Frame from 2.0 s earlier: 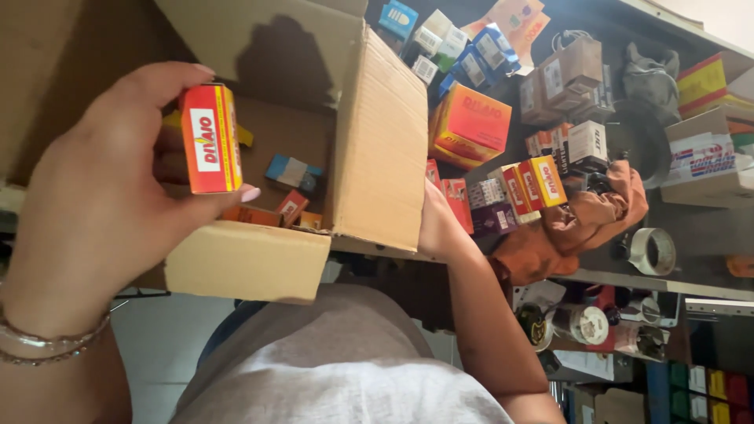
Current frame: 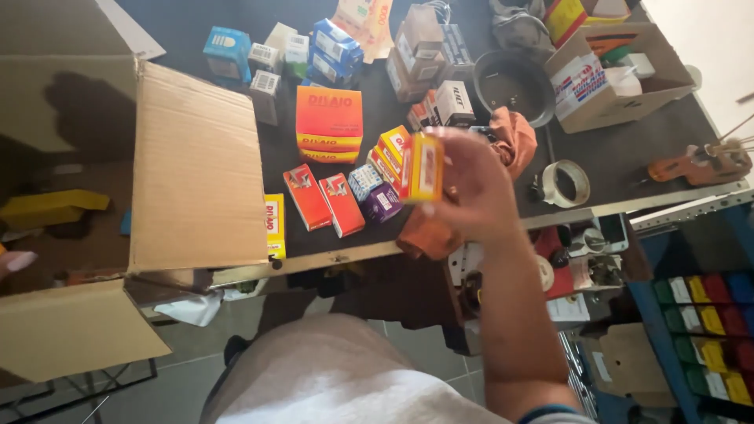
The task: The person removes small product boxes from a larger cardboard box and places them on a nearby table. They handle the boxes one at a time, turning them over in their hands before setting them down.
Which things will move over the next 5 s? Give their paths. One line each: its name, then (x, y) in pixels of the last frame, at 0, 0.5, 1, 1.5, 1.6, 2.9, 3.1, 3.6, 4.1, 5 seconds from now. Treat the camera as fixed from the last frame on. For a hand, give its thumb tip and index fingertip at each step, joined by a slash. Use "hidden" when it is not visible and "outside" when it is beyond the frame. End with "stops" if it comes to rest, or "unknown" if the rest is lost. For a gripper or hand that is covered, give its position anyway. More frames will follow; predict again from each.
red and yellow Dilaio box: hidden hidden (228, 298) (325, 266) (326, 265) (413, 127) (411, 128) (420, 123) stops
red and yellow Dilaio box: (423, 168) (403, 137) stops
large open cardboard box: (77, 206) (77, 206) (77, 206) (77, 206) (77, 206) (77, 206) (77, 206) (77, 206) outside outside
right hand: (423, 217)/(439, 137) (428, 168)/(414, 95) (379, 304)/(366, 244) (359, 293)/(327, 240) (358, 289)/(327, 239) (437, 149)/(416, 82) (429, 151)/(414, 80) (451, 172)/(468, 107) (103, 312)/(83, 283) (145, 328)/(130, 318)

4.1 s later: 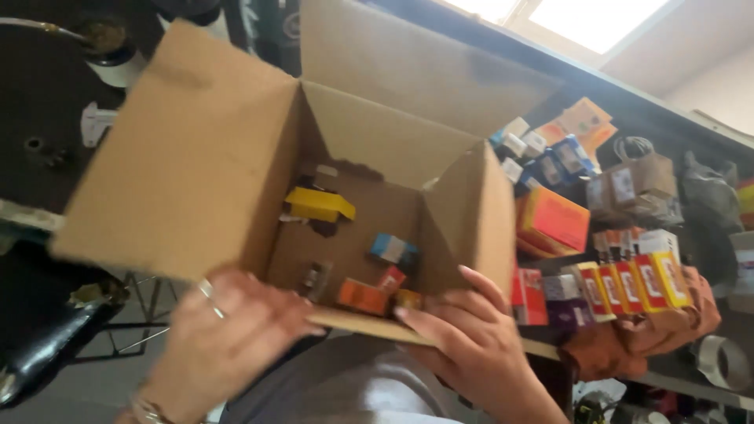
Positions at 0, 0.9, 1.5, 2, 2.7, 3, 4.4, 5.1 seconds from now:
large open cardboard box: (348, 218) (345, 236) (361, 235) (365, 217) (377, 218) (379, 211) stops
small yellow and red Dilaio box: (408, 300) (408, 300) (408, 300) hidden hidden hidden (439, 243) (435, 241)
orange and yellow Dilaio box: (364, 296) (364, 296) hidden hidden hidden hidden (415, 218) hidden
left hand: (313, 328)/(308, 307) (282, 338)/(289, 342) (399, 317)/(406, 298) (412, 315)/(402, 295) (392, 309)/(384, 296) (396, 304)/(387, 295) (432, 260)/(436, 223) (414, 234)/(435, 208)
right hand: (402, 345)/(404, 318) (431, 375)/(425, 363) (420, 374)/(423, 366) (430, 360)/(432, 340) (431, 347)/(434, 324) (436, 348)/(437, 322) (433, 271)/(473, 231) (421, 263)/(479, 241)

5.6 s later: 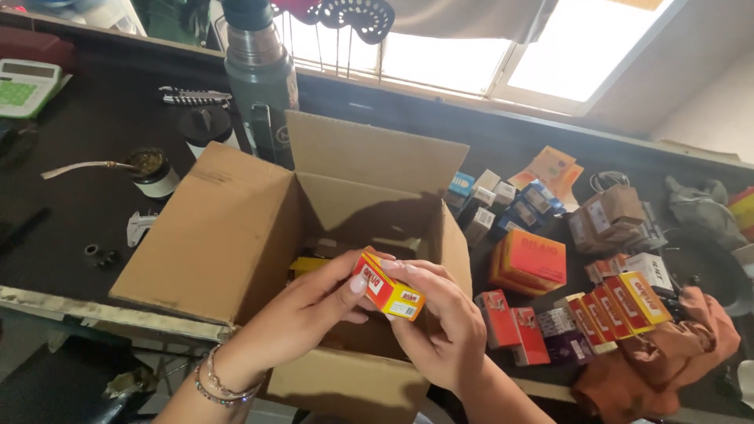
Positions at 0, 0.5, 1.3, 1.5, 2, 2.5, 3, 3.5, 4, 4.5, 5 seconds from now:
small yellow and red Dilaio box: (388, 286) (388, 283) (386, 280) (391, 280) (675, 292) (660, 289) (658, 285) (656, 282) (639, 288) stops
orange and yellow Dilaio box: hidden hidden hidden hidden (361, 272) (364, 273) (369, 272) (372, 273) (384, 299) stops
left hand: (365, 280)/(393, 261) (365, 280)/(392, 259) (334, 284)/(353, 245) (336, 297)/(353, 247) (351, 306)/(366, 258) (357, 300)/(371, 263) (360, 298)/(377, 267) (367, 293)/(379, 243) (362, 288)/(389, 273) (364, 285)/(387, 294) (364, 285)/(384, 293)
right hand: (392, 306)/(402, 274) (395, 303)/(402, 272) (361, 320)/(377, 257) (388, 321)/(401, 276) (667, 311)/(689, 315) (639, 305)/(682, 296) (649, 297)/(698, 289) (649, 299)/(724, 293) (402, 338)/(423, 295) (389, 328)/(397, 288) (389, 324)/(397, 286)

